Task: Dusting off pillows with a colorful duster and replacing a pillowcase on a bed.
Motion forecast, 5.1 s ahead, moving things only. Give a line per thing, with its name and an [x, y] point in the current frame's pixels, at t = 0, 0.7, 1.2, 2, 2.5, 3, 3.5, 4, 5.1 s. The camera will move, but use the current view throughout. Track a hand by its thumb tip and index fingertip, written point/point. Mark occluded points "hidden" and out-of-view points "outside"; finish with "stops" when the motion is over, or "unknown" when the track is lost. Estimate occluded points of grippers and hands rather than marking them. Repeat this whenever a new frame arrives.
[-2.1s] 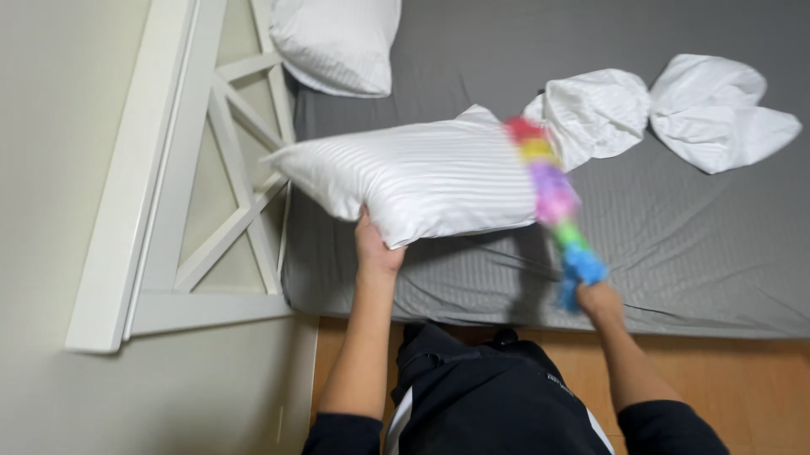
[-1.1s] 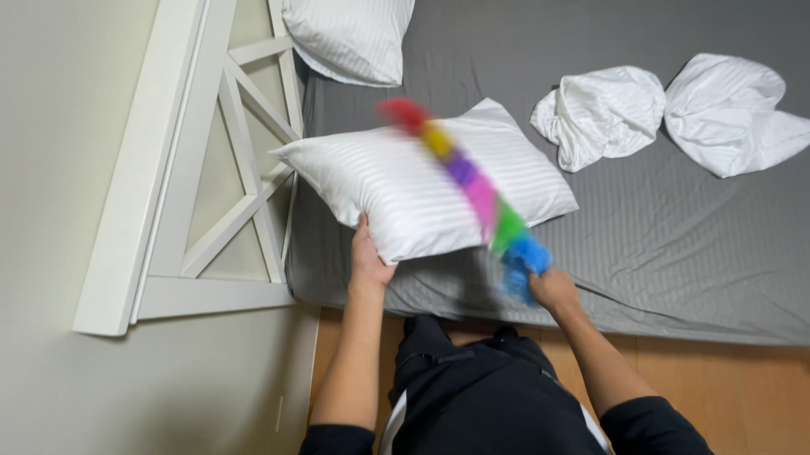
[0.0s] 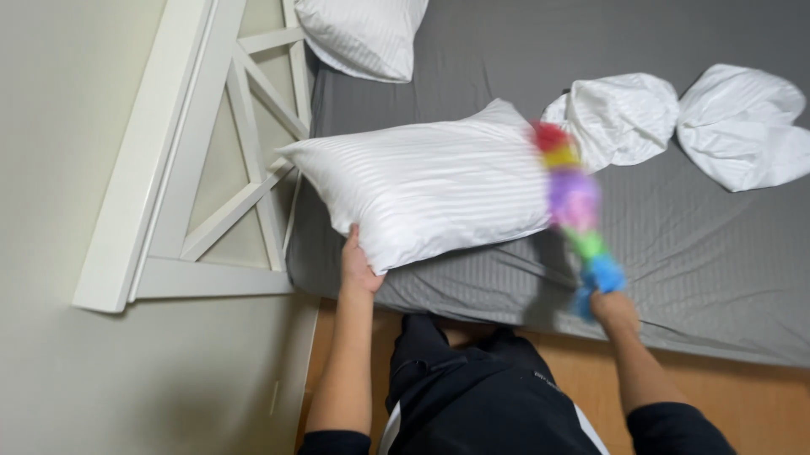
white striped pillow: [424, 185] [424, 184] [423, 195] [439, 213] [450, 202] [446, 198] [443, 197] [448, 195] [456, 193]
rainbow duster with purple handle: [578, 217] [593, 183] [434, 171] [423, 157] [503, 135] [502, 174] [527, 187] [506, 187] [456, 216]
left hand: [355, 222]/[379, 214] [346, 228]/[364, 226] [397, 284]/[390, 287] [412, 317]/[397, 319] [418, 268]/[413, 277] [386, 235]/[397, 231] [371, 225]/[387, 221] stops
right hand: [592, 281]/[601, 294] [585, 262]/[588, 275] [502, 245]/[514, 249] [474, 238]/[487, 242] [536, 199]/[532, 183] [536, 246]/[526, 217] [555, 266]/[543, 231] [563, 273]/[545, 239] [534, 285]/[515, 255]

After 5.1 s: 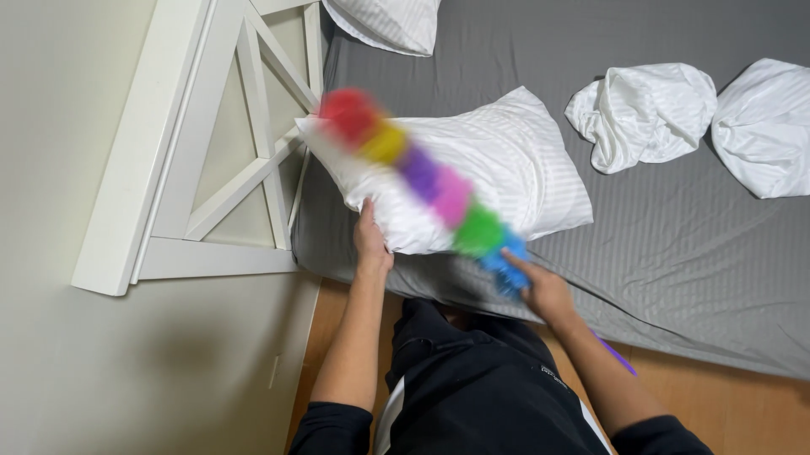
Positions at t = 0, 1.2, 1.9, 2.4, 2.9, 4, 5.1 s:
white striped pillow: [453, 174] [430, 166] [442, 201] [435, 207] [440, 205] [433, 211] [422, 187]
rainbow duster with purple handle: [451, 200] [438, 170] [604, 131] [605, 118] [586, 152] [557, 101] [494, 185]
left hand: [366, 200]/[382, 195] [350, 204]/[371, 196] [361, 269]/[363, 274] [354, 282]/[357, 295] [359, 278]/[367, 284] [362, 287]/[376, 294] [348, 237]/[369, 228]
right hand: [522, 280]/[507, 248] [515, 246]/[499, 214] [606, 192]/[612, 170] [611, 197]/[618, 177] [600, 225]/[607, 206] [542, 213]/[543, 190] [539, 265]/[547, 260]

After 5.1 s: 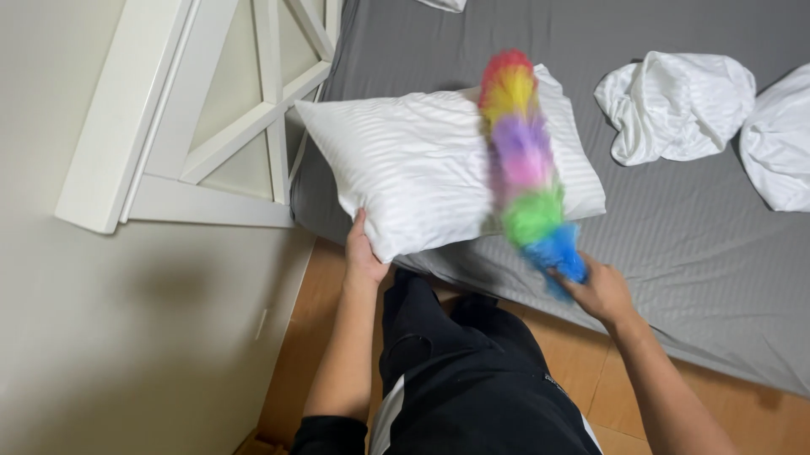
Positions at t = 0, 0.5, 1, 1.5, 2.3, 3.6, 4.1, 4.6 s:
white striped pillow: [449, 164] [457, 168] [471, 163] [463, 179] [453, 209] [501, 146] [448, 235] [504, 177]
rainbow duster with purple handle: [526, 174] [475, 185] [574, 200] [507, 142] [421, 127] [705, 163] [598, 233] [626, 233]
left hand: [363, 207]/[385, 200] [379, 210]/[394, 212] [365, 193]/[391, 182] [420, 259]/[419, 245] [385, 317]/[385, 314] [407, 103]/[411, 92] [341, 231]/[334, 240] [427, 183]/[429, 154]
right hand: [559, 267]/[567, 263] [516, 261]/[510, 235] [582, 298]/[581, 268] [565, 231]/[555, 202] [525, 207]/[509, 177] [651, 261]/[645, 277] [579, 307]/[591, 313] [597, 295]/[604, 305]

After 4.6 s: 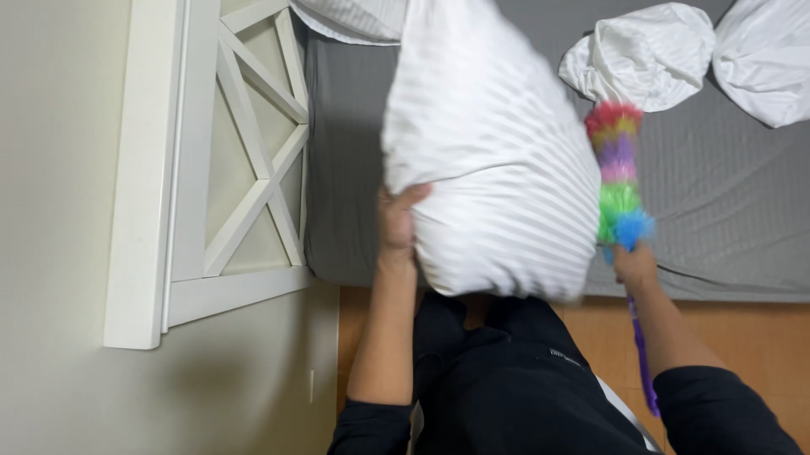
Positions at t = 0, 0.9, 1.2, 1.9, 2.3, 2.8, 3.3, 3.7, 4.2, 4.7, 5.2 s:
white striped pillow: [487, 164] [445, 184] [440, 187] [454, 164] [435, 184] [456, 160] [456, 157] [447, 162] [432, 155] [444, 146] [439, 139]
rainbow duster with purple handle: [618, 177] [539, 136] outside [590, 65] [600, 6] [507, 88] [389, 187] [423, 195] [497, 128] [478, 194] [486, 165]
left hand: [417, 191]/[410, 163] [375, 253]/[370, 257] [389, 278]/[376, 284] [364, 233]/[377, 235] [362, 240]/[381, 231] [373, 212]/[393, 203] [374, 228]/[391, 219] [374, 235]/[390, 227] [344, 230]/[365, 212] [344, 209]/[359, 187] [355, 195]/[369, 175]
right hand: [608, 244]/[616, 251] [586, 210]/[583, 189] [614, 133]/[615, 95] [583, 186]/[582, 159] [574, 178]/[569, 148] [528, 229]/[513, 197] [501, 228]/[485, 204] [512, 232]/[485, 210] [573, 214]/[563, 188] [556, 260]/[548, 237] [546, 245]/[543, 223]

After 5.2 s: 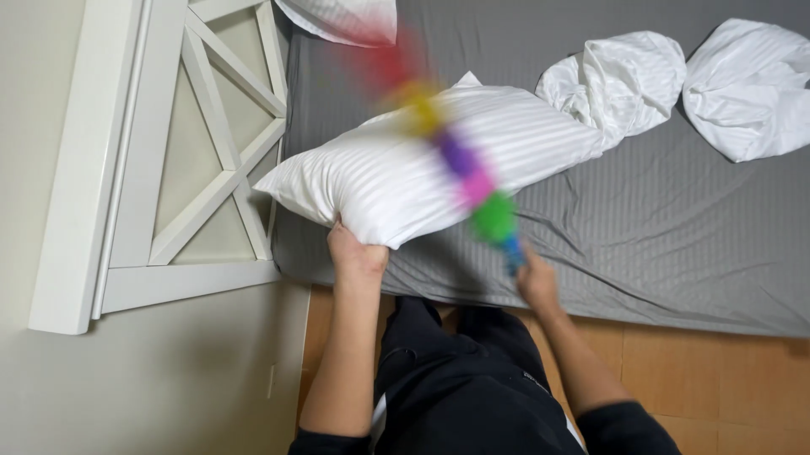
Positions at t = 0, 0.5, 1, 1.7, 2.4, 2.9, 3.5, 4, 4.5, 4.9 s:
white striped pillow: [428, 158] [441, 173] [441, 177] [445, 179] [444, 184] [451, 196] [456, 208] [444, 209] [439, 193] [450, 197]
rainbow duster with purple handle: [476, 187] [460, 183] [462, 161] [495, 127] [440, 172] [475, 129] [453, 128] [521, 148] [575, 181] [310, 306]
left hand: [345, 205]/[359, 187] [388, 214]/[398, 204] [428, 241]/[426, 228] [437, 253]/[428, 240] [428, 257]/[418, 246] [424, 300]/[418, 296] [408, 315]/[402, 316] [393, 279]/[389, 259] [367, 269]/[377, 257] [359, 274]/[374, 274]
right hand: [530, 269]/[528, 246] [540, 257]/[530, 232] [546, 231]/[533, 202] [539, 211]/[526, 183] [536, 227]/[516, 199] [518, 193]/[505, 169] [508, 211]/[497, 190] [537, 229]/[536, 207] [595, 259]/[596, 246] [435, 313]/[406, 285]

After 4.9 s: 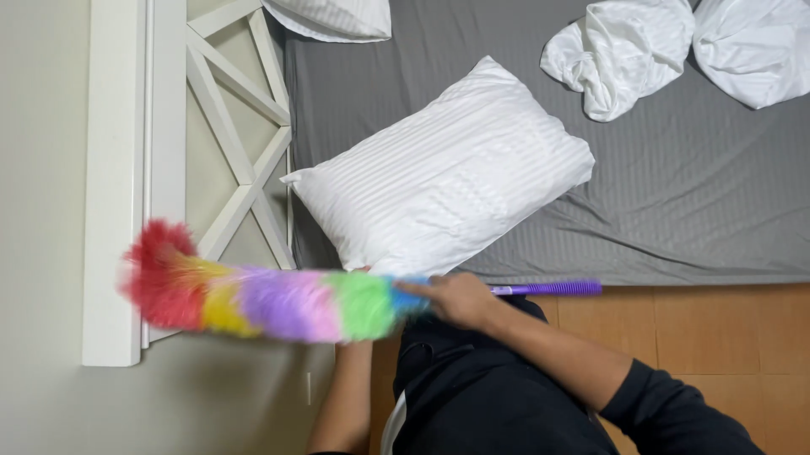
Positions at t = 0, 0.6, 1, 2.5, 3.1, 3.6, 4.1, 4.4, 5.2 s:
white striped pillow: [443, 174] [432, 178] [428, 195] [425, 180] [430, 204] [422, 197] [420, 199] [421, 190] [404, 205]
rainbow duster with purple handle: [319, 306] [370, 290] [400, 247] [449, 160] [600, 22] [495, 165] [466, 186] [416, 156] [552, 180]
left hand: [364, 266]/[379, 264] [376, 287]/[373, 271] [392, 301]/[390, 287] [369, 268]/[379, 241] [369, 307]/[361, 294] [366, 300]/[363, 284] [356, 292]/[370, 277] [371, 295]/[377, 275] [352, 258]/[321, 261]
right hand: [443, 293]/[410, 271] [483, 267]/[452, 255] [508, 206]/[480, 193] [526, 250]/[521, 239] [586, 142]/[587, 144] [541, 220]/[545, 216] [525, 253]/[527, 251] [477, 244]/[477, 239] [593, 247]/[602, 247]

